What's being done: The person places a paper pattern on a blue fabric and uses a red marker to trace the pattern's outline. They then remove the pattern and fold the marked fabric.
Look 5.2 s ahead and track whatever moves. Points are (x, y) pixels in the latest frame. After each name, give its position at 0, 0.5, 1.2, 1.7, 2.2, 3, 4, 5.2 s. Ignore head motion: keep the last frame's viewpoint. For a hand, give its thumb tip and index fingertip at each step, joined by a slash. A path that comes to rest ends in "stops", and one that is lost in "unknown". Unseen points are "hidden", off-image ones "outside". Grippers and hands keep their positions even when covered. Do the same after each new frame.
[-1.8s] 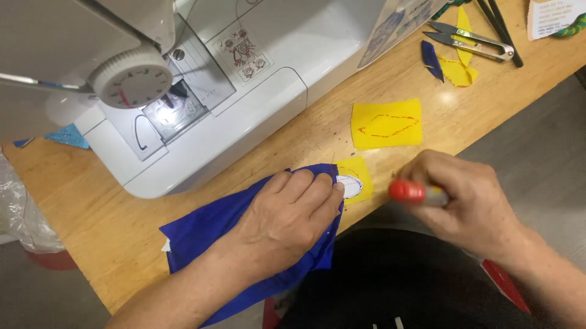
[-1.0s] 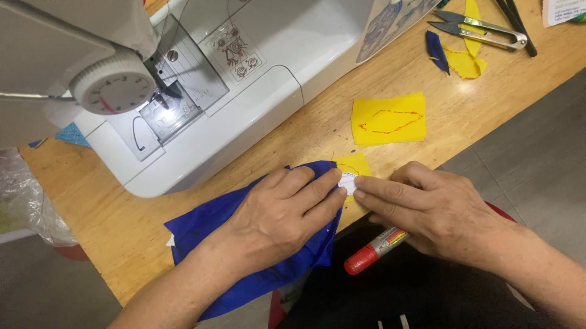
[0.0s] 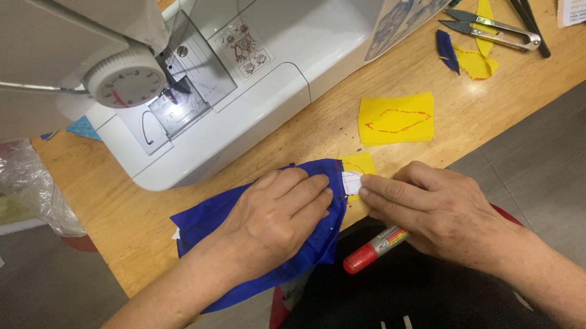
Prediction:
blue fabric with yellow end: (233, 230) (239, 229) (237, 228) (238, 228) (235, 228) (239, 225) (268, 255) (268, 255)
red marker: (388, 239) (394, 239) (391, 230) (396, 223) (393, 228) (398, 225) (432, 308) (524, 216)
red marker cap: (359, 259) (359, 260) (355, 247) (359, 240) (361, 244) (362, 244) (395, 295) (311, 175)
left hand: (328, 201)/(328, 194) (334, 198)/(345, 187) (340, 199)/(344, 191) (334, 197)/(341, 194) (337, 202)/(341, 193) (335, 195)/(346, 189) (381, 276)/(375, 253) (314, 176)/(301, 166)
right hand: (374, 206)/(362, 193) (376, 206)/(364, 193) (376, 198)/(368, 190) (380, 199)/(373, 194) (391, 190)/(367, 189) (388, 194)/(370, 189) (423, 283)/(404, 289) (499, 227)/(502, 162)

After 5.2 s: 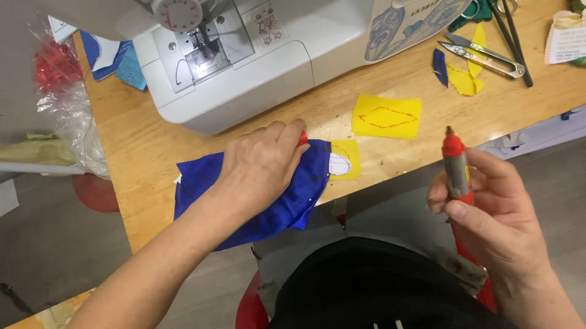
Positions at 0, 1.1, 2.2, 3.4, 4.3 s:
blue fabric with yellow end: (270, 203) (266, 200) (267, 197) (265, 202) (262, 190)
red marker: (457, 174) (431, 157) (427, 77) outside outside
red marker cap: (303, 139) hidden (335, 120) (389, 72) (389, 72)
left hand: (306, 142)/(297, 131) (334, 151)/(327, 137) (343, 127)/(323, 117) (325, 152)/(321, 139) (329, 139)/(321, 144)
right hand: (453, 209)/(463, 151) (403, 177)/(418, 153) (433, 120)/(427, 91) (368, 177)/(364, 164) (365, 175)/(367, 165)

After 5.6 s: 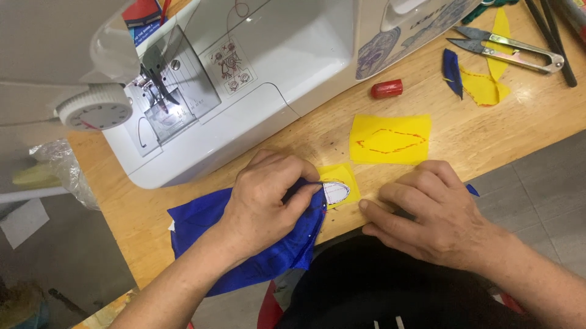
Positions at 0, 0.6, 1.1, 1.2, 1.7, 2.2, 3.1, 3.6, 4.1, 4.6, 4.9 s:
blue fabric with yellow end: (256, 247) (257, 248) (256, 248) (256, 248) (253, 246) (228, 226) (253, 236) (255, 237) (257, 237) (252, 242) (255, 241)
left hand: (317, 182)/(313, 185) (316, 182)/(313, 182) (311, 184)/(310, 180) (315, 181)/(311, 180) (315, 184)/(317, 173) (296, 190)/(296, 193) (290, 182)/(282, 180) (289, 178)/(288, 168) (287, 172)/(284, 175) (287, 173)/(283, 180) (288, 173)/(286, 176)
right hand: (363, 228)/(365, 207) (361, 228)/(367, 206) (358, 226)/(363, 199) (359, 227)/(362, 200) (349, 236)/(345, 202) (334, 230)/(331, 196) (335, 236)/(325, 193) (335, 235)/(317, 196) (334, 238)/(324, 208) (332, 241)/(332, 201) (330, 244)/(329, 207)

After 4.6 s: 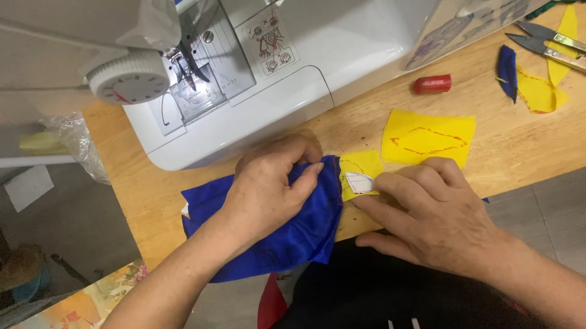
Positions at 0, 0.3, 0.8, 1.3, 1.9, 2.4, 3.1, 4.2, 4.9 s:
blue fabric with yellow end: (270, 233) (274, 233) (276, 234) (276, 234) (259, 223) (251, 224) (244, 214) (237, 223) (225, 240)
left hand: (316, 165)/(311, 172) (316, 165)/(315, 168) (336, 178)/(321, 171) (337, 173)/(326, 178) (324, 190)/(332, 195) (316, 167)/(308, 169) (288, 166)/(291, 182) (326, 196)/(307, 150) (296, 203)/(290, 199)
right hand: (354, 240)/(359, 199) (352, 243)/(356, 204) (358, 235)/(373, 193) (356, 242)/(371, 202) (347, 193)/(341, 162) (343, 163)/(350, 162) (341, 166)/(362, 170) (335, 188)/(345, 188) (317, 215)/(308, 186)

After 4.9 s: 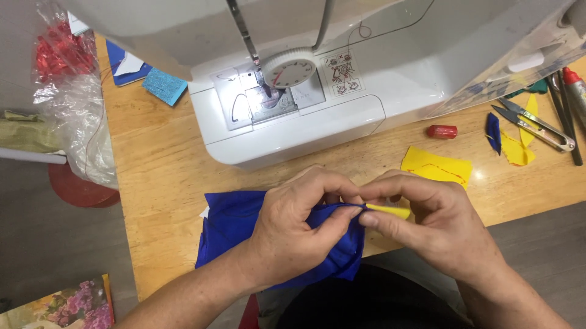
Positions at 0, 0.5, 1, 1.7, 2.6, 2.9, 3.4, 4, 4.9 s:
blue fabric with yellow end: (275, 238) (305, 247) (307, 239) (337, 291) (269, 248) (253, 242) (229, 295) (197, 308) (141, 305)
left hand: (354, 206)/(355, 199) (339, 214)/(352, 179) (271, 212)/(277, 201) (181, 307)/(206, 284) (202, 254)/(203, 252) (324, 293)/(307, 281) (234, 287)/(203, 328) (165, 316)/(149, 322) (97, 323)/outside
right hand: (363, 221)/(356, 196) (379, 196)/(372, 194) (396, 178)/(396, 180) (490, 269)/(486, 256) (338, 196)/(335, 190) (327, 202)/(325, 193) (278, 260)/(279, 244) (205, 257)/(202, 243) (155, 265)/(158, 252)

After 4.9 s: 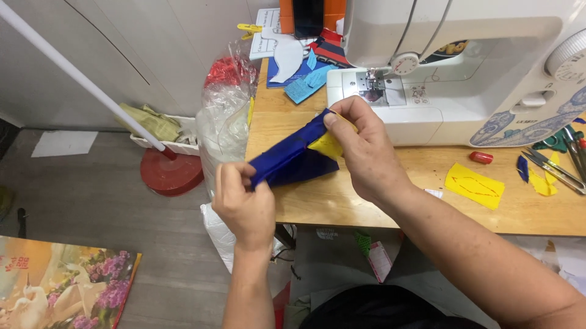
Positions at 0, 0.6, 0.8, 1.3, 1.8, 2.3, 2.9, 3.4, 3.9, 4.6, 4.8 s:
blue fabric with yellow end: (295, 157) (303, 177) (317, 182) (338, 172) (370, 175) (366, 178) (324, 170) (372, 177) (395, 171) (393, 190) (427, 196)
left hand: (247, 178)/(252, 178) (292, 166)/(277, 107) (326, 165)/(321, 133) (348, 143)/(344, 142) (368, 144)/(364, 140) (354, 150)/(354, 147) (320, 150)/(309, 141) (402, 179)/(398, 183) (400, 170)/(401, 170) (390, 193)/(387, 174) (381, 179)/(373, 183)
right hand: (332, 117)/(329, 118) (300, 135)/(306, 138) (317, 144)/(322, 150) (334, 195)/(338, 113) (388, 158)/(402, 132) (389, 168)/(401, 131) (345, 180)/(385, 94) (402, 190)/(407, 177) (414, 192)/(428, 157) (442, 189)/(440, 186) (466, 208)/(467, 200)

